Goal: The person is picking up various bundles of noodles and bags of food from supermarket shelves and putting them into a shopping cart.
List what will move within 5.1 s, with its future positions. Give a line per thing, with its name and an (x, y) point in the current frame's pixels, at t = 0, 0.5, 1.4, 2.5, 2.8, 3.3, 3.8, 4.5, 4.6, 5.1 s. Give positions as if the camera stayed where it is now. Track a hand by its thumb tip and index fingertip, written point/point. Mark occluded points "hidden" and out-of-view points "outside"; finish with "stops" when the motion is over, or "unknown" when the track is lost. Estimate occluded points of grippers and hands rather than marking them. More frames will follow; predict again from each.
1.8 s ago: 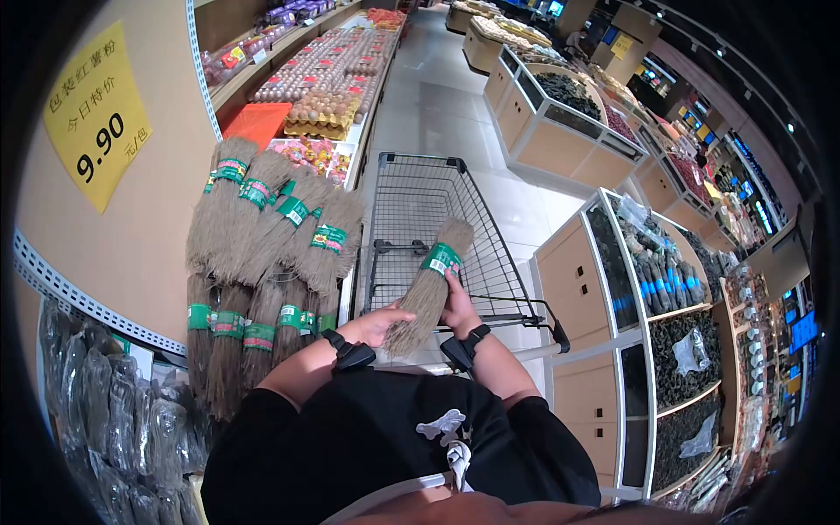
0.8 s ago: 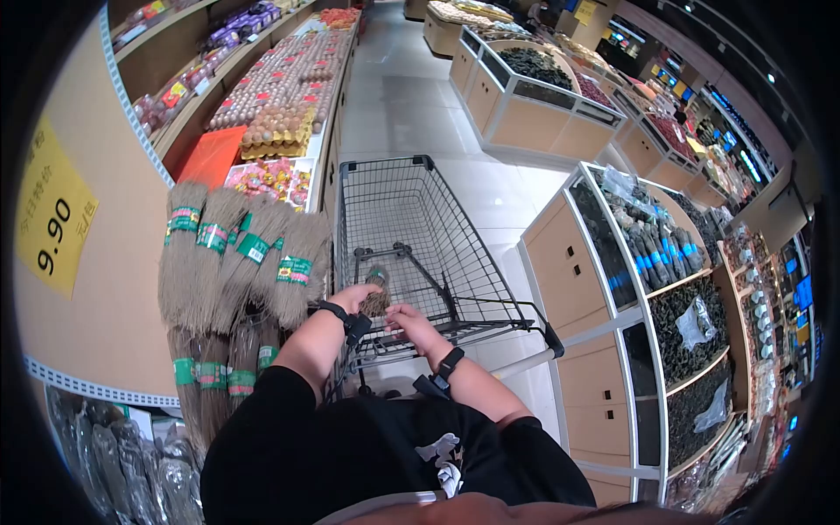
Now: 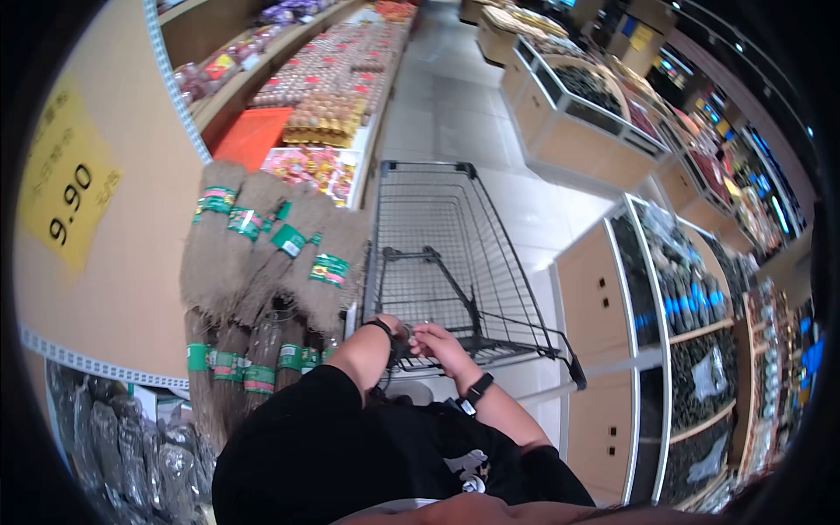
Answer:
light brown noodle bundle with green label: (403, 343) (399, 342) (385, 337) stops
darker brown noodle bundle with green label: (228, 371) (228, 371) (228, 371) (225, 376) (223, 386) (214, 394) (206, 413) (192, 342) (213, 322) (391, 313)
left hand: (401, 339)/(391, 338) (401, 335)/(393, 329) (225, 397)/(214, 385) (236, 404)/(217, 398) (234, 418)/(209, 407) (224, 427)/(199, 413) (217, 447)/(193, 434) (206, 400)/(180, 363) (224, 392)/(211, 349) (383, 311)/(407, 321)
right hand: (412, 330)/(406, 327) (411, 331)/(404, 329) (417, 315)/(412, 316) (425, 312)/(419, 310) (425, 312)/(420, 311) (427, 312)/(421, 312) (426, 314)/(421, 313) (427, 316)/(422, 315) (425, 316)/(420, 315) (426, 307)/(409, 306)

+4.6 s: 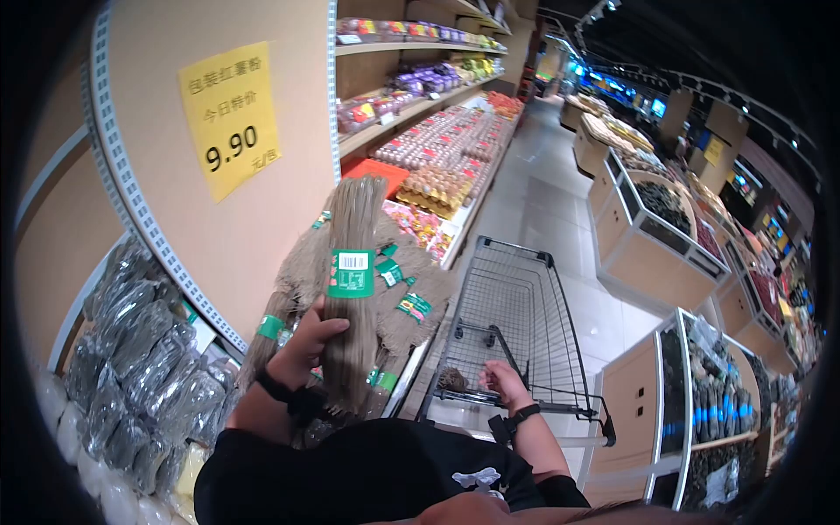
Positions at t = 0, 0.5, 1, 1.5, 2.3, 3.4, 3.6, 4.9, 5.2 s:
darker brown noodle bundle with green label: (350, 286) (471, 353) (483, 368) (512, 359) (520, 362) (520, 363) (518, 364) (508, 354) (499, 356)
left hand: (344, 327)/(345, 299) (468, 344)/(482, 360) (473, 370)/(480, 385) (477, 392)/(490, 375) (474, 393)/(488, 376) (469, 395)/(486, 389) (471, 396)/(487, 386) (473, 392)/(486, 384) (475, 383)/(484, 384)
right hand: (494, 367)/(489, 367) (498, 359)/(483, 356) (500, 357)/(483, 355) (526, 352)/(522, 348) (533, 354)/(521, 348) (536, 355)/(520, 345) (534, 354)/(518, 344) (502, 364)/(490, 358) (502, 363)/(488, 362)

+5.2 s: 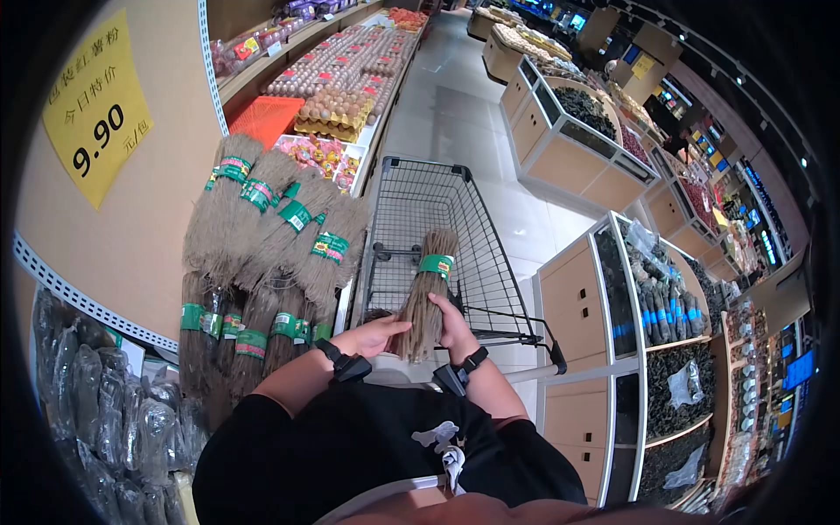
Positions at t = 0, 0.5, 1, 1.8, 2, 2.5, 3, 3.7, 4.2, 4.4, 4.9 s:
darker brown noodle bundle with green label: (428, 293) (428, 272) (408, 310) (387, 503) stops
black wire shopping cart: (440, 260) (440, 260) (440, 260) (440, 260) (440, 260) (434, 253) (445, 266) (461, 330) (470, 388) (471, 412) (439, 465)
left hand: (409, 323)/(418, 321) (383, 298)/(388, 302) (380, 294)/(386, 296) (398, 290)/(407, 293) (402, 289)/(409, 291) (406, 288)/(408, 293) (412, 372)/(406, 357) (416, 441)/(414, 429) (431, 509)/(427, 498) outside/(433, 524) outside
right hand: (432, 294)/(416, 295) (432, 263)/(422, 271) (402, 306)/(405, 307) (422, 234)/(425, 231) (467, 228)/(466, 218) (502, 343)/(506, 347) (500, 354)/(503, 352) (521, 387)/(522, 392) (526, 455)/(529, 453) (525, 478)/(529, 470) outside/(510, 521)

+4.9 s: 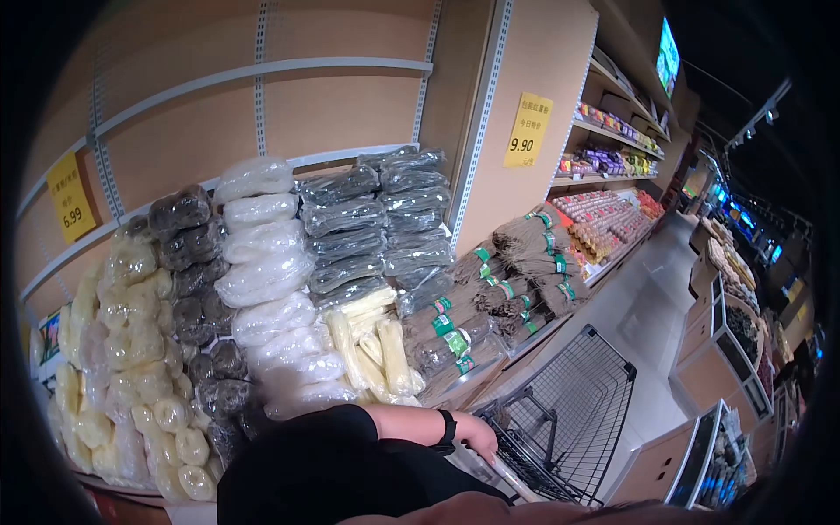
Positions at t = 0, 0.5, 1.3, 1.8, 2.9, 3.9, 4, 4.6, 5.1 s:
black wire shopping cart: (554, 417) (545, 418) (541, 403) (543, 402) (542, 392) (563, 396) stops
clear bag of gray noodles: (339, 185) (339, 185) (339, 185) (339, 185) (338, 188) (496, 358) (510, 380) (505, 397) (514, 402)
left hand: (493, 464)/(478, 454) (474, 440)/(456, 437) (471, 428)/(451, 426) (472, 427)/(457, 426) (344, 220)/(345, 202) (493, 330)/(510, 356) (506, 352)/(524, 380) (505, 377)/(520, 403) (511, 384)/(522, 404)
right hand: (553, 499)/(552, 511) (524, 495)/(521, 507) (523, 475)/(519, 487) (521, 470)/(522, 478) (518, 482)/(522, 483) (516, 448)/(514, 451) (529, 417)/(528, 410) (519, 404)/(526, 395) (519, 406)/(524, 392)

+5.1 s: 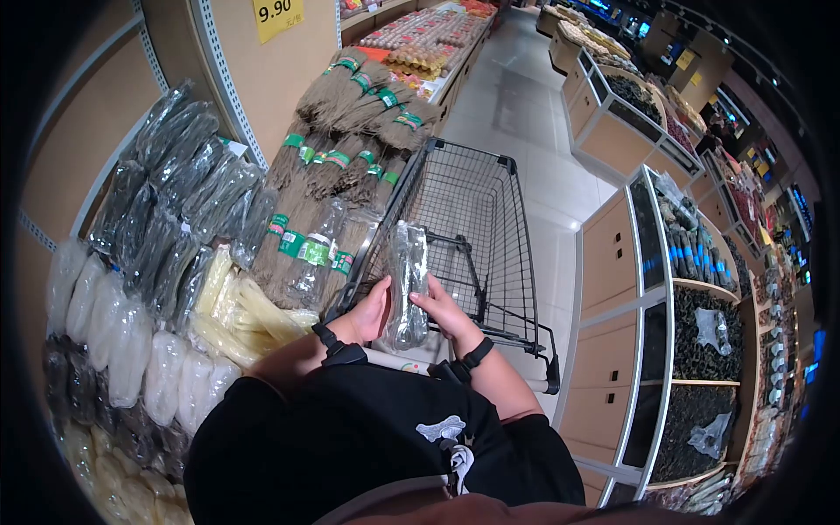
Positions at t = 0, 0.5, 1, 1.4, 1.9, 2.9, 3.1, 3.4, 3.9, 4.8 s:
left hand: (386, 273)/(416, 284) (398, 286)/(410, 281) (406, 294)/(415, 272) (408, 298)/(414, 273) (410, 301)/(416, 273) (402, 296)/(415, 276) (403, 292)/(414, 275) (397, 282)/(406, 267) (388, 269)/(412, 271) (396, 278)/(410, 273)
right hand: (409, 296)/(408, 272) (421, 292)/(410, 280) (436, 289)/(423, 279) (437, 294)/(422, 278) (438, 296)/(421, 277) (435, 294)/(416, 274) (435, 292)/(416, 272) (430, 278)/(415, 262) stops

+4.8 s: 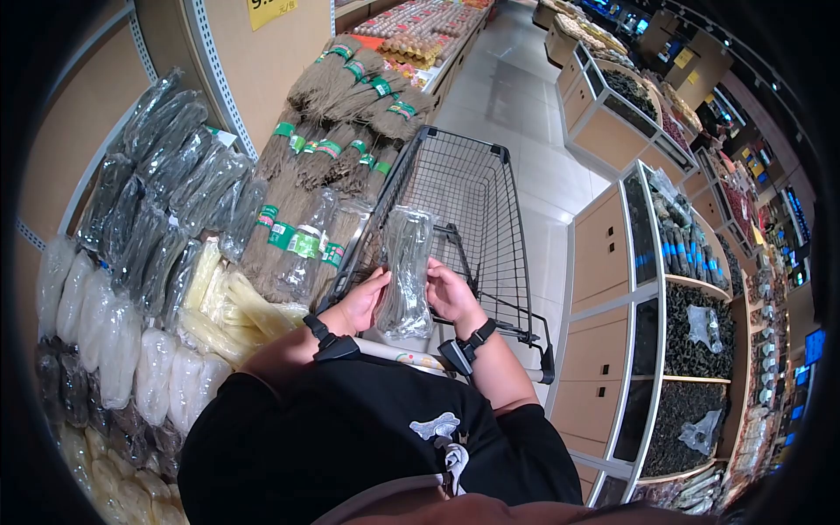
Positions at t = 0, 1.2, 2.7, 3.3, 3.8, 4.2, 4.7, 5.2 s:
clear bag of gray noodles: (406, 273) (400, 272) (400, 270) (406, 268) (410, 273) (402, 274) (409, 259) (422, 262)
left hand: (389, 272)/(403, 267) (380, 261)/(410, 275) (384, 268)/(405, 261) (389, 275)/(399, 250) (394, 282)/(401, 253) (389, 274)/(400, 260) (389, 272)/(396, 245) (386, 273)/(401, 257)
right hand: (429, 270)/(413, 259) (423, 268)/(410, 259) (420, 276)/(407, 253) (423, 266)/(411, 255) (429, 275)/(415, 260) (421, 274)/(408, 257) (421, 269)/(410, 248) (437, 254)/(411, 258)

